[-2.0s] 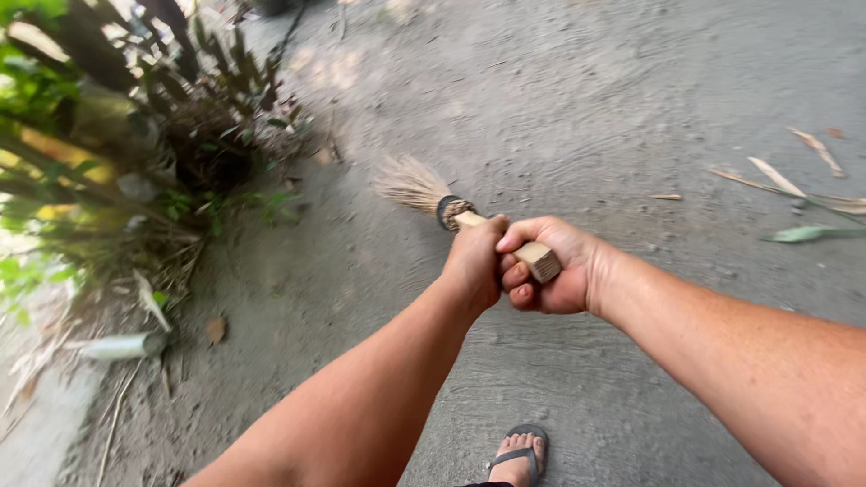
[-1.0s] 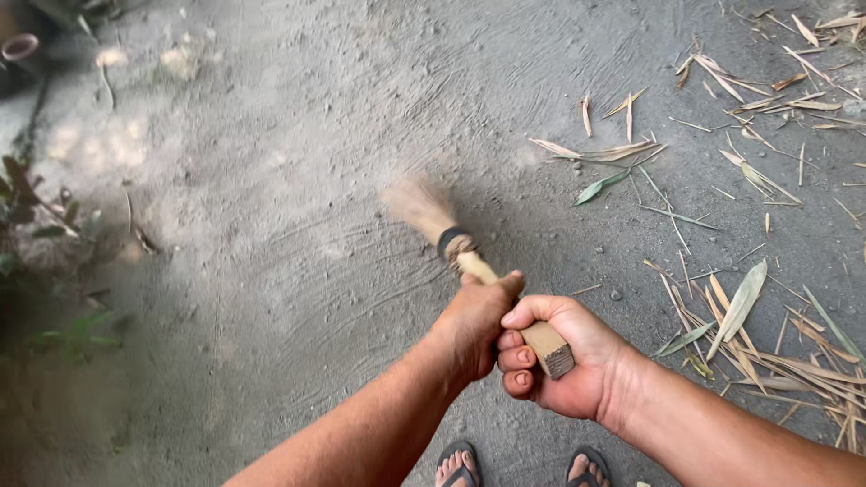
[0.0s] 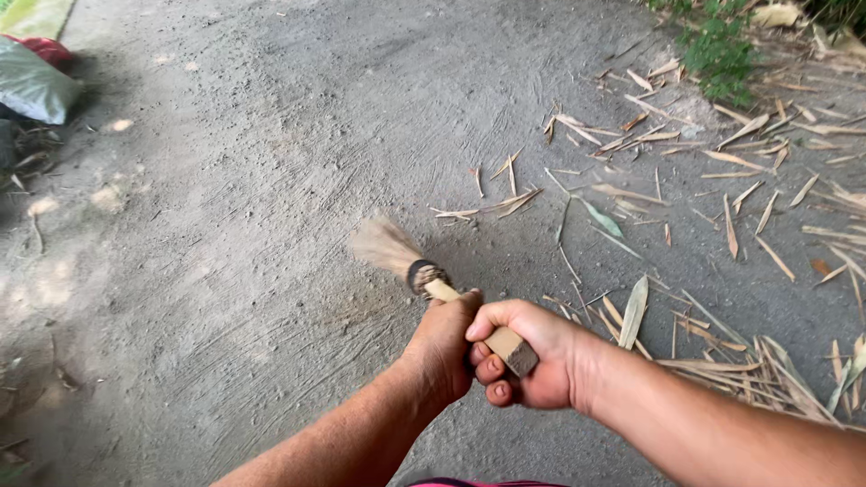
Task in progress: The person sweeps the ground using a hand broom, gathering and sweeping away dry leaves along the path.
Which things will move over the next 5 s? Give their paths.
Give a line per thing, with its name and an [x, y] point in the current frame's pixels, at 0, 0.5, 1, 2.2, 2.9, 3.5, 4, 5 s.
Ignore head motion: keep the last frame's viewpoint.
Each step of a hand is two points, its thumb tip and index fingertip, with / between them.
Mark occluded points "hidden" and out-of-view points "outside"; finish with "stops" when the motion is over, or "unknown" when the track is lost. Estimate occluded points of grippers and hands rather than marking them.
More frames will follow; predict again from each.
stick broom with wooden handle: [432, 281] [520, 265] [409, 238] [460, 264] [537, 208] [529, 190] [514, 143] [670, 204]
left hand: [473, 291]/[478, 301] [570, 293]/[575, 309] [445, 265]/[445, 270] [506, 282]/[514, 298] [574, 229]/[589, 248] [570, 227]/[574, 236] [549, 184]/[552, 201] [684, 244]/[688, 269]
right hand: [473, 332]/[483, 339] [539, 302]/[544, 305] [421, 297]/[430, 304] [500, 299]/[507, 305] [571, 250]/[580, 259] [554, 204]/[556, 213] [522, 187]/[524, 192] [638, 235]/[639, 250]

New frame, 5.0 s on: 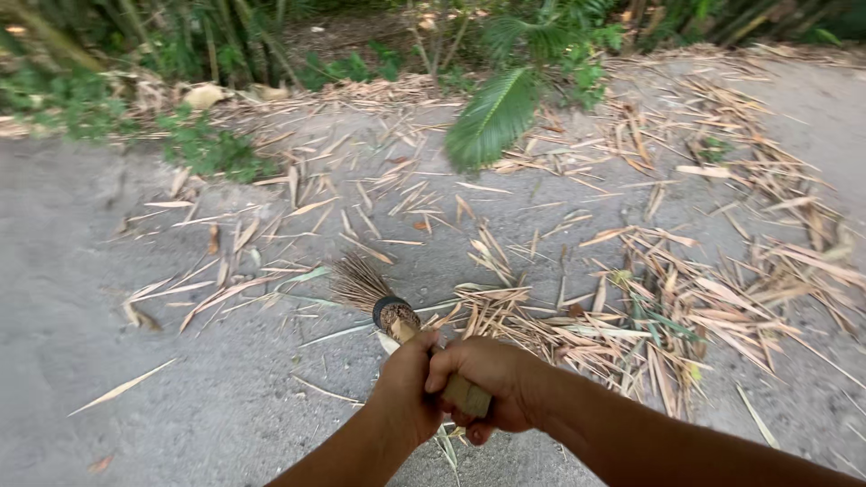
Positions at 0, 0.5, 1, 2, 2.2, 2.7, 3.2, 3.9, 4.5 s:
stick broom with wooden handle: [398, 322] [398, 331] [499, 374] [419, 370] [412, 309] [433, 460] [383, 455] outside [281, 324]
pile of dry bamboo leaves: [501, 314] [501, 314] [501, 314] [498, 314] [469, 265] [412, 227] [412, 227] [412, 227] [388, 234]
left hand: [434, 331]/[457, 342] [416, 380]/[423, 395] [505, 421]/[505, 439] [424, 417]/[412, 423] [426, 353]/[420, 362] outside outside outside [277, 391]/[281, 404]
right hand: [430, 380]/[443, 386] [371, 425]/[377, 430] [432, 456]/[437, 466] [362, 398]/[364, 404] [366, 343]/[367, 350] outside outside outside [197, 386]/[199, 393]

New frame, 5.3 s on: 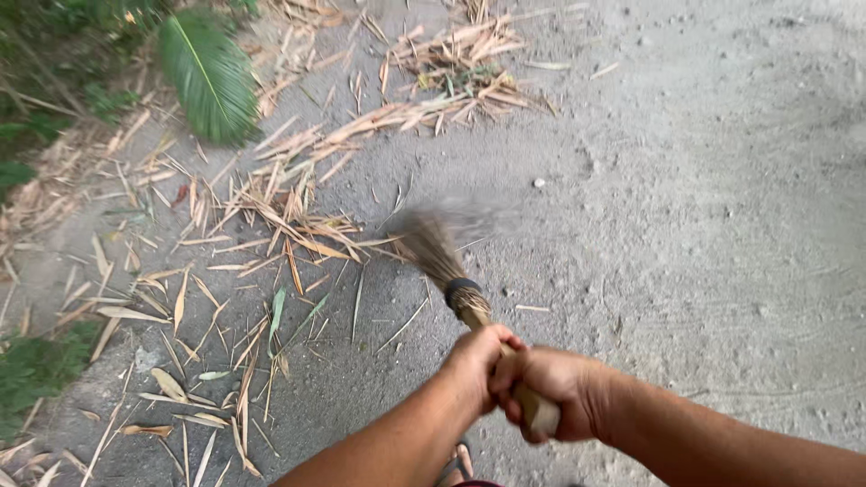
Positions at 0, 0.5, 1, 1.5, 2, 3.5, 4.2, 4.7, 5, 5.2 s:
stick broom with wooden handle: [467, 300] [604, 309] [380, 432] [365, 353] [422, 331] [354, 221] [577, 202] [552, 150] [591, 173] [511, 204]
pile of dry bamboo leaves: [284, 214] [284, 214] [284, 214] [267, 221] [272, 214] stops
left hand: [514, 334]/[519, 344] [631, 351]/[627, 367] [395, 457]/[401, 468] [433, 395]/[433, 402] [479, 355]/[484, 361] [416, 242]/[430, 249] [516, 241]/[523, 256] [597, 199]/[608, 217] [605, 230]/[604, 242] [528, 254]/[528, 263]
right hand: [493, 387]/[497, 388] [570, 395]/[577, 392] outside [397, 479]/[409, 482] [451, 417]/[466, 420] [405, 286]/[414, 292] [569, 251]/[583, 252] [596, 230]/[598, 237] [548, 223]/[553, 228] [477, 259]/[486, 260]

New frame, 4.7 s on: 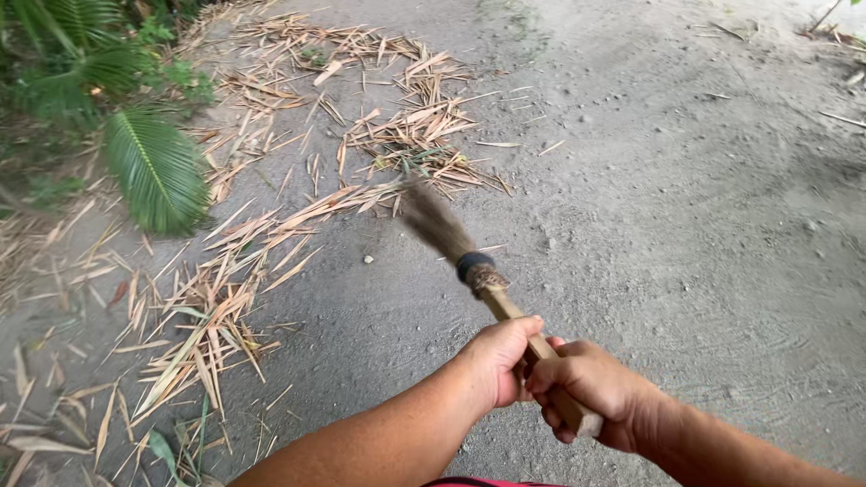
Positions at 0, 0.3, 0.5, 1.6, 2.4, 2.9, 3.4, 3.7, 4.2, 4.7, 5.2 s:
stick broom with wooden handle: [483, 277] [529, 289] [453, 317] [439, 230] [459, 178] [482, 193] [311, 204] [383, 171] [318, 202] [382, 141] [425, 176]
pile of dry bamboo leaves: [210, 318] [210, 318] [210, 318] [210, 318] [210, 318] [210, 318] [205, 291] [203, 252] stops
left hand: [536, 320]/[549, 336] [551, 344]/[551, 356] [476, 370]/[476, 381] [477, 259]/[482, 270] [499, 212]/[505, 223] [507, 223]/[510, 234] [363, 216]/[373, 219] [426, 199]/[433, 204] [362, 219]/[369, 221] [434, 166]/[440, 171] [455, 199]/[457, 203]
right hand: [529, 381]/[533, 387] [486, 356]/[492, 357] [415, 395]/[427, 390] [429, 279]/[433, 280] [483, 236]/[486, 239] [466, 230]/[472, 233] [369, 219]/[375, 220] [401, 213]/[409, 220] [349, 231]/[357, 232] [408, 189]/[419, 198] [428, 208]/[432, 213]

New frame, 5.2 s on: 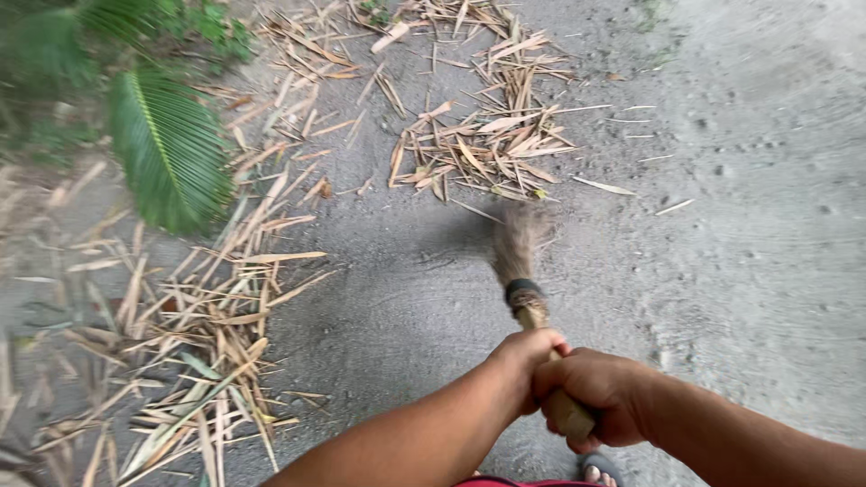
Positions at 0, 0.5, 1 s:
stick broom with wooden handle: [528, 306] [550, 253] [822, 236]
left hand: [564, 344]/[567, 352] [596, 284]/[605, 296] [655, 265]/[648, 277]
right hand: [535, 383]/[540, 390] [634, 357]/[636, 356] [801, 277]/[807, 279]

